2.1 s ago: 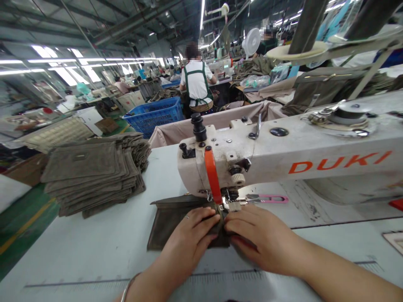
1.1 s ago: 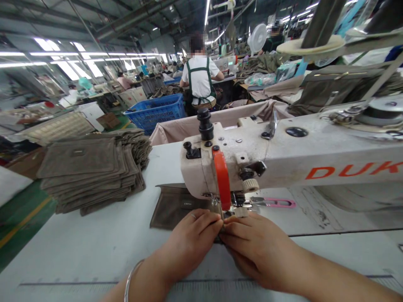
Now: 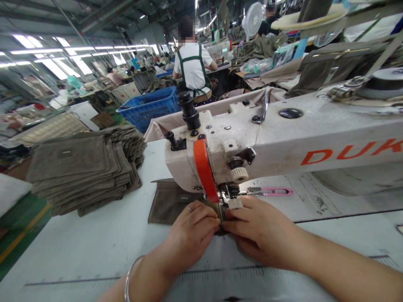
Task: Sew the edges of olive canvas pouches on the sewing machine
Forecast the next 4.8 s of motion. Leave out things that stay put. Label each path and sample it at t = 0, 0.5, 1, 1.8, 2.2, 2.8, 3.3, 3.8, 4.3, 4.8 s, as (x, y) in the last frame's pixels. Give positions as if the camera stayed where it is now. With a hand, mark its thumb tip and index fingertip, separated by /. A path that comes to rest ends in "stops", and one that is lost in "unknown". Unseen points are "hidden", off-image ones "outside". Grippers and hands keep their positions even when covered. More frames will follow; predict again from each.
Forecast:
olive canvas zip pouch: (186, 204) (186, 204) (185, 203) (184, 185) (184, 185) (208, 251) (204, 252) (199, 245) (195, 237) (201, 244)
left hand: (217, 224)/(223, 226) (217, 224)/(223, 227) (218, 225)/(223, 225) (211, 200)/(215, 202) (209, 196)/(212, 196) (206, 217)/(217, 210) (201, 216)/(216, 206) (202, 208)/(216, 202) (176, 216)/(174, 209) (162, 267)/(163, 251)
right hand: (235, 235)/(221, 231) (238, 237)/(225, 237) (237, 240)/(223, 236) (229, 220)/(218, 207) (228, 220)/(218, 205) (232, 218)/(225, 217) (231, 222)/(226, 222) (233, 221)/(226, 221) (229, 221)/(216, 215) (227, 246)/(226, 244)

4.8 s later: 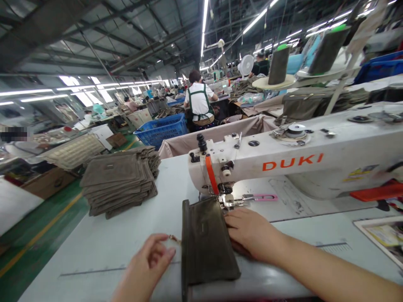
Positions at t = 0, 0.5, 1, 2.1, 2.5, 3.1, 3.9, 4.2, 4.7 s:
olive canvas zip pouch: (207, 238) (205, 234) (204, 230) (205, 226) (202, 218) (202, 204) (198, 190) (197, 191) (201, 233)
left hand: (178, 251)/(176, 246) (196, 274)/(226, 237) (204, 256)/(225, 234) (224, 266)/(234, 264) (218, 250)/(228, 251) (215, 222)/(224, 223) (211, 202)/(217, 202) (211, 202)/(217, 203) (231, 248)/(227, 226)
right hand: (227, 239)/(227, 239) (235, 270)/(225, 263) (233, 259)/(229, 263) (244, 272)/(232, 269) (237, 259)/(226, 256) (233, 233)/(223, 230) (230, 215)/(221, 212) (229, 214)/(221, 211) (233, 218)/(221, 215)

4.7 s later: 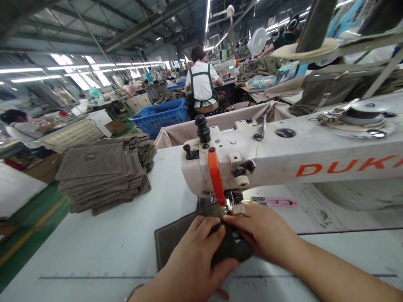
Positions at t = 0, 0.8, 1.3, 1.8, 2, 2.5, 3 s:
olive canvas zip pouch: (198, 243) (191, 239) (189, 216) (192, 199) (192, 208) (189, 205) (188, 200)
left hand: (235, 266)/(231, 237) (219, 265)/(234, 249) (218, 234)/(227, 224) (210, 218)/(216, 211) (218, 225)/(223, 220) (219, 216)/(224, 217) (219, 209)/(222, 211)
right hand: (238, 226)/(224, 222) (238, 234)/(224, 234) (240, 225)/(225, 218) (240, 212)/(238, 213) (237, 218)/(238, 222) (233, 219)/(228, 223) (232, 211)/(225, 210)

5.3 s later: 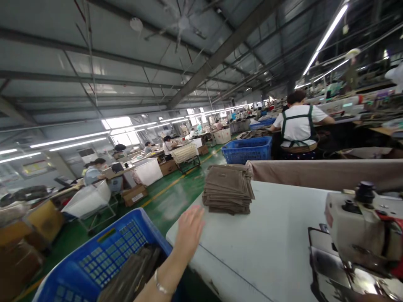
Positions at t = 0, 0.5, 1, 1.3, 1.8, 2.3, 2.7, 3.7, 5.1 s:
olive canvas zip pouch: (225, 177) (228, 178) (290, 284) (289, 292) outside outside outside (301, 265) (302, 267)
left hand: (201, 222)/(203, 210) (222, 174)/(220, 168) outside/(297, 287) (307, 293)/(294, 268) (321, 289)/(322, 283) outside/(324, 300) outside (324, 247)/(330, 245) (340, 283)/(361, 285)

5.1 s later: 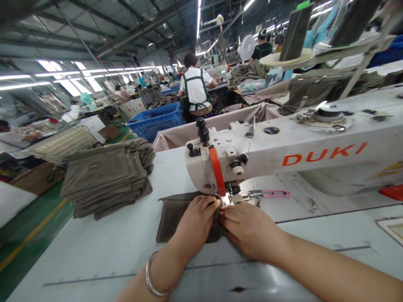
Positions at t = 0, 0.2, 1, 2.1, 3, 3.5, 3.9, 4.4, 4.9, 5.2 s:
olive canvas zip pouch: (191, 218) (189, 219) (190, 218) (193, 216) (191, 210) (193, 206) (193, 206) (194, 206) (193, 206) (192, 202)
left hand: (213, 210)/(223, 203) (213, 213)/(224, 205) (214, 212)/(223, 204) (209, 219)/(219, 207) (217, 219)/(229, 211) (220, 224)/(228, 220) (218, 219)/(226, 218) (221, 222)/(229, 220) (224, 222)/(229, 224) (223, 219)/(227, 222)
right hand: (224, 226)/(222, 225) (226, 230)/(222, 227) (228, 230)/(220, 226) (239, 239)/(230, 242) (236, 241)/(224, 238) (240, 235)/(230, 235) (238, 236)/(232, 236) (243, 230)/(231, 230) (241, 233)/(231, 232) (239, 233)/(225, 226)

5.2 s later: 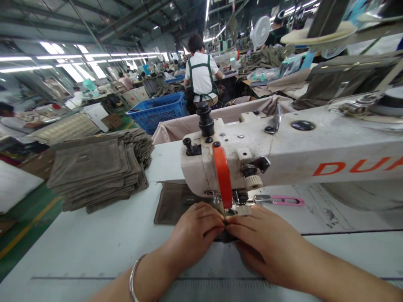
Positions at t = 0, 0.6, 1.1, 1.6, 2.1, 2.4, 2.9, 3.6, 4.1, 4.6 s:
olive canvas zip pouch: (190, 204) (191, 187) (190, 189) (182, 204) (207, 264) (208, 262) (206, 252) (206, 249) stops
left hand: (224, 226)/(228, 229) (215, 204)/(219, 206) (213, 202)/(216, 203) (215, 208)/(221, 205) (216, 228)/(225, 214) (218, 227)/(226, 213) (189, 225)/(179, 217) (178, 288)/(175, 267) outside/(238, 295) outside
right hand: (242, 244)/(226, 235) (236, 226)/(223, 212) (236, 226)/(224, 212) (239, 229)/(225, 216) (244, 231)/(225, 222) (244, 231)/(227, 221) (242, 228)/(227, 221) (238, 271)/(219, 255) outside outside

